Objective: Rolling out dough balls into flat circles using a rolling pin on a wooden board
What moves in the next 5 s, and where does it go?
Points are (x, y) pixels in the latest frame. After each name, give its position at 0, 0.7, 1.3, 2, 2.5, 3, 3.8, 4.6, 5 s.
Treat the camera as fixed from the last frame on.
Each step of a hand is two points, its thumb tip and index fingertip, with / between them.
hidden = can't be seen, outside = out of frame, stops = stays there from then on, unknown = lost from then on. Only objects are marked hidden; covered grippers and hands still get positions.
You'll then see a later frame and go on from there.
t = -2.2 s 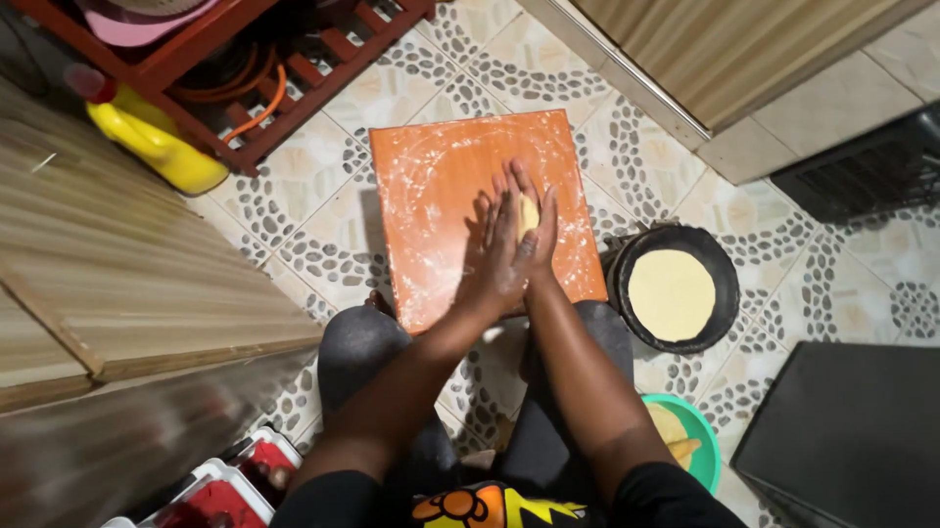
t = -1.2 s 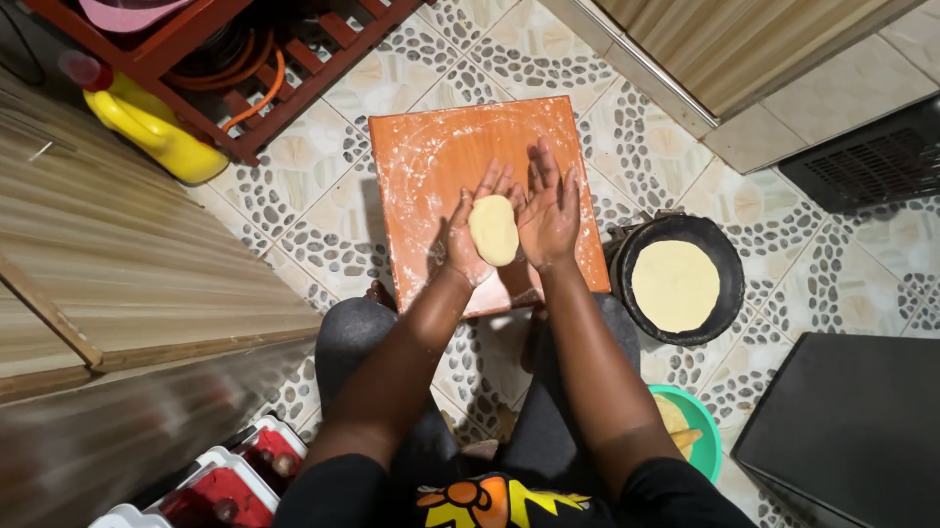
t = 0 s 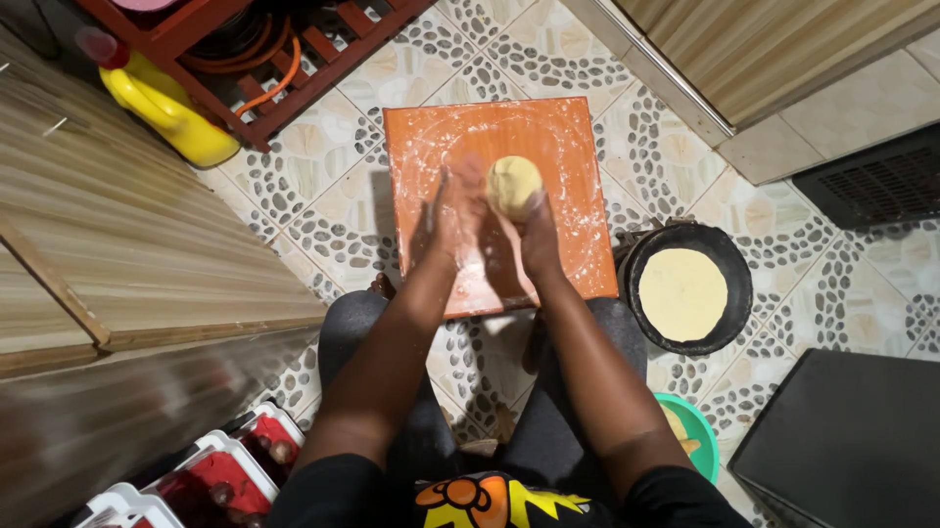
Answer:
pale yellow dough piece: (514, 188) (503, 219) (508, 222) (522, 186) (479, 235) (458, 234) (470, 204) (387, 176) (396, 168)
left hand: (443, 173)/(469, 159) (473, 173)/(504, 147) (482, 178)/(521, 156) (457, 170)/(495, 162) (467, 184)/(504, 175) (426, 239)/(463, 200) (455, 189)/(466, 150) (334, 146)/(367, 106) (335, 139)/(374, 99)
right hand: (533, 192)/(509, 176) (551, 180)/(538, 139) (587, 182)/(568, 148) (536, 186)/(530, 172) (494, 206)/(491, 162) (652, 385)/(654, 374) (572, 381)/(575, 384) (625, 215)/(631, 210) (545, 189)/(538, 179)

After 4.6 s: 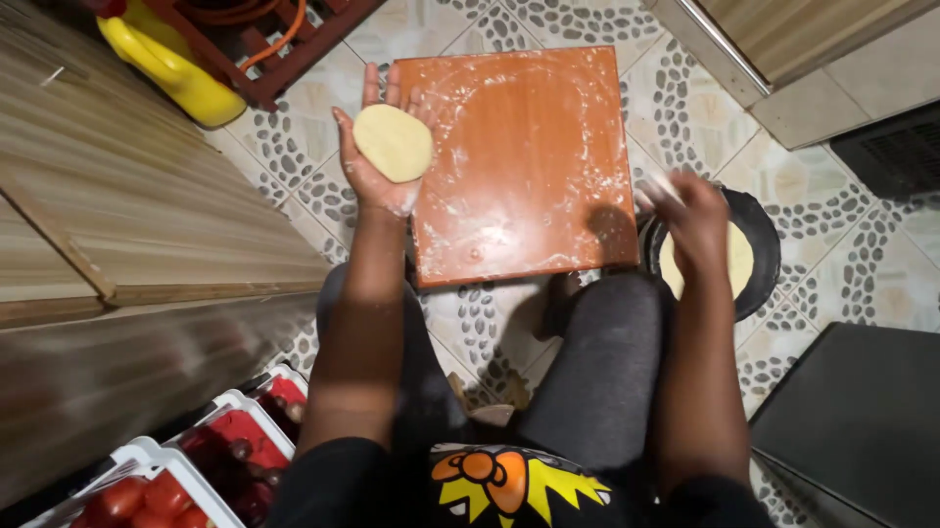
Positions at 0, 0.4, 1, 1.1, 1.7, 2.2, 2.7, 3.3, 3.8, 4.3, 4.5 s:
pale yellow dough piece: (392, 142) (402, 133) (414, 125) (412, 128) (416, 127) (508, 147) (503, 155) (494, 165) (498, 159) stops
left hand: (335, 109)/(370, 64) (336, 100)/(377, 56) (356, 90)/(397, 48) (355, 92)/(397, 49) (360, 90)/(400, 49) (490, 116)/(490, 68) (431, 94)/(439, 65) (418, 92)/(427, 76) (410, 92)/(431, 82) (438, 101)/(445, 96) (453, 113)/(447, 93)
right hand: (647, 186)/(653, 180) (561, 156)/(554, 145) (504, 138)/(504, 129) (517, 152)/(511, 145) (506, 156)/(495, 164) (514, 131)/(503, 128) (473, 194)/(486, 143) (474, 98)/(489, 80) (466, 145)/(475, 113) (468, 186)/(491, 147) (467, 191)/(481, 160)

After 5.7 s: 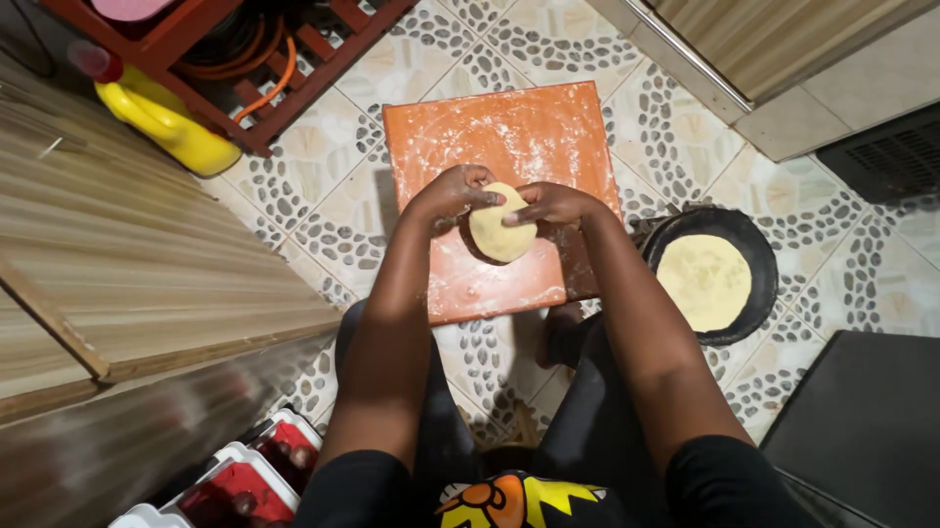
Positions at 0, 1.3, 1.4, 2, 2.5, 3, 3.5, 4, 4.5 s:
pale yellow dough piece: (501, 223) (507, 202) (503, 212) (502, 213) (512, 169) (501, 200) (510, 201) (505, 205) (498, 186)
left hand: (503, 201)/(501, 189) (437, 121)/(437, 122) (439, 127)/(440, 126) (489, 208)/(481, 183) (495, 190)/(500, 181) (455, 169)/(461, 162) (451, 167)/(456, 162) (461, 170)/(464, 173) (474, 212)/(473, 195)
right hand: (508, 224)/(499, 215) (468, 223)/(473, 182) (466, 220)/(471, 186) (506, 210)/(493, 181) (544, 200)/(532, 190) (459, 207)/(480, 176) (463, 215)/(484, 187) (458, 236)/(489, 202) (740, 349)/(775, 350)

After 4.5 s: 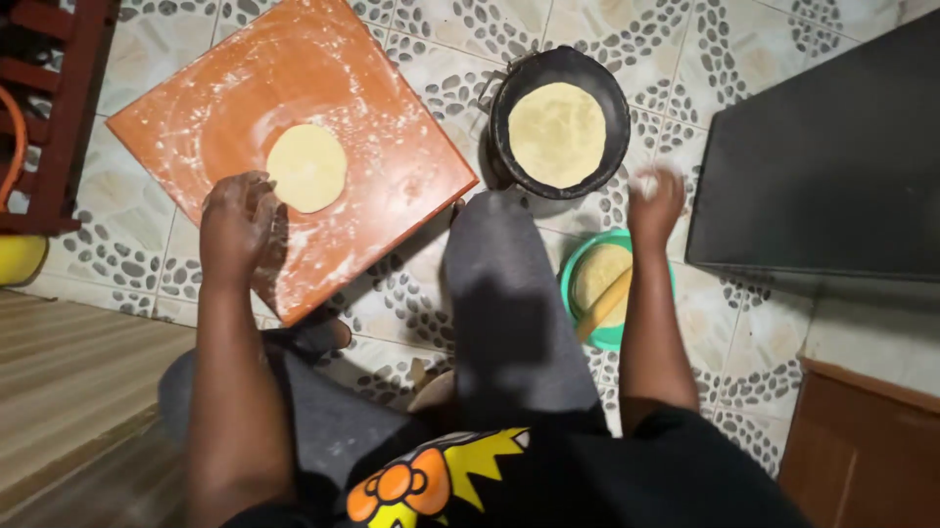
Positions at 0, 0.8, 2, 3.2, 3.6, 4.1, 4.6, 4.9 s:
wooden rolling pin: (605, 302) (679, 130) (227, 108) (283, 166) (258, 108) (305, 199) (335, 75) (351, 8)
left hand: (271, 195)/(263, 176) (307, 247)/(294, 234) (204, 107)/(124, 85) (322, 224)/(249, 196) (215, 93)/(153, 76) (272, 235)/(247, 223) (270, 80)/(247, 56) (293, 110)/(273, 93)
right hand: (624, 186)/(652, 172) (625, 223)/(634, 208) (282, 37)/outside (386, 200)/(369, 143) (293, 49)/(283, 1) (376, 201)/(368, 155) (396, 132)/(416, 107) (388, 117)/(402, 91)

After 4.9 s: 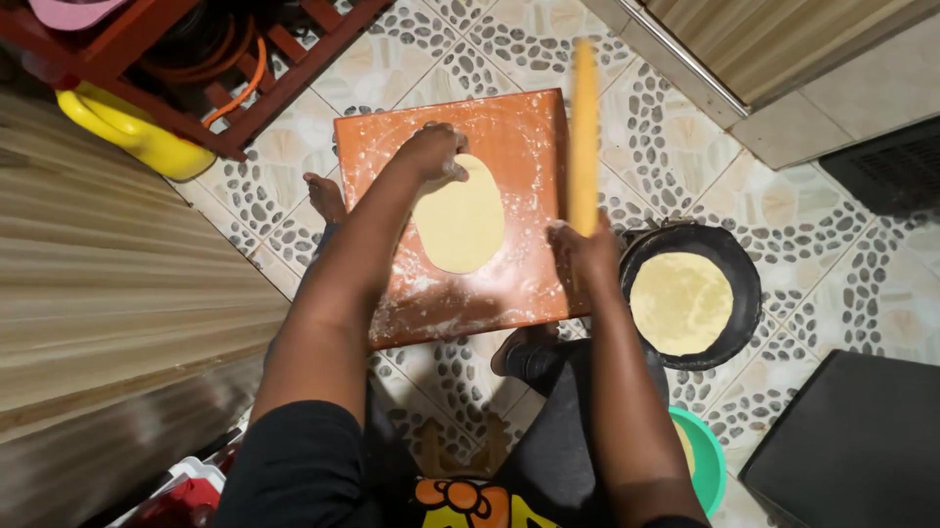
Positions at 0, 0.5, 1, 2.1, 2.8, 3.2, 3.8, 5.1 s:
pale yellow dough piece: (458, 214) (451, 224) (464, 136) (470, 225) stops
wooden rolling pin: (585, 150) (484, 145) (533, 66) (455, 266) (451, 269) (445, 170) (445, 173) (568, 153)
left hand: (471, 178)/(462, 156) (462, 203)/(468, 195) (415, 119)/(421, 112) (429, 293)/(402, 253) (424, 311)/(392, 268) (389, 104)/(337, 79) (399, 154)/(357, 118) (480, 179)/(481, 167)
right hand: (551, 230)/(573, 213) (489, 229)/(505, 197) (505, 161)/(540, 112) (508, 280)/(498, 246) (496, 292)/(506, 248) (494, 91)/(506, 57) (489, 134)/(502, 99) (547, 230)/(566, 216)

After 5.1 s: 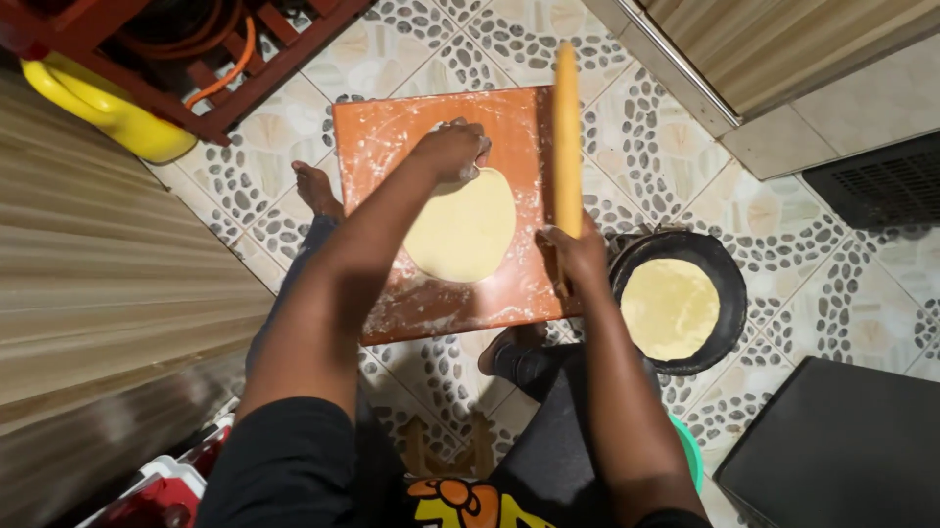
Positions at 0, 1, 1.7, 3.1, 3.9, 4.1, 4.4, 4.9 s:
pale yellow dough piece: (460, 224) (452, 143) (461, 241) (446, 222) stops
wooden rolling pin: (567, 153) (540, 67) (478, 192) (443, 273) (441, 253) (436, 170) (438, 222) (422, 171)
left hand: (476, 175)/(477, 162) (429, 115)/(441, 109) (440, 292)/(438, 273) (416, 293)/(375, 256) (421, 293)/(378, 245) (385, 105)/(337, 71) (406, 217)/(374, 167) (378, 140)/(326, 102)
right hand: (543, 230)/(562, 216) (511, 159)/(521, 132) (511, 284)/(524, 236) (486, 271)/(483, 233) (488, 279)/(498, 230) (490, 105)/(512, 75) (489, 214)/(490, 173) (463, 123)/(472, 86)

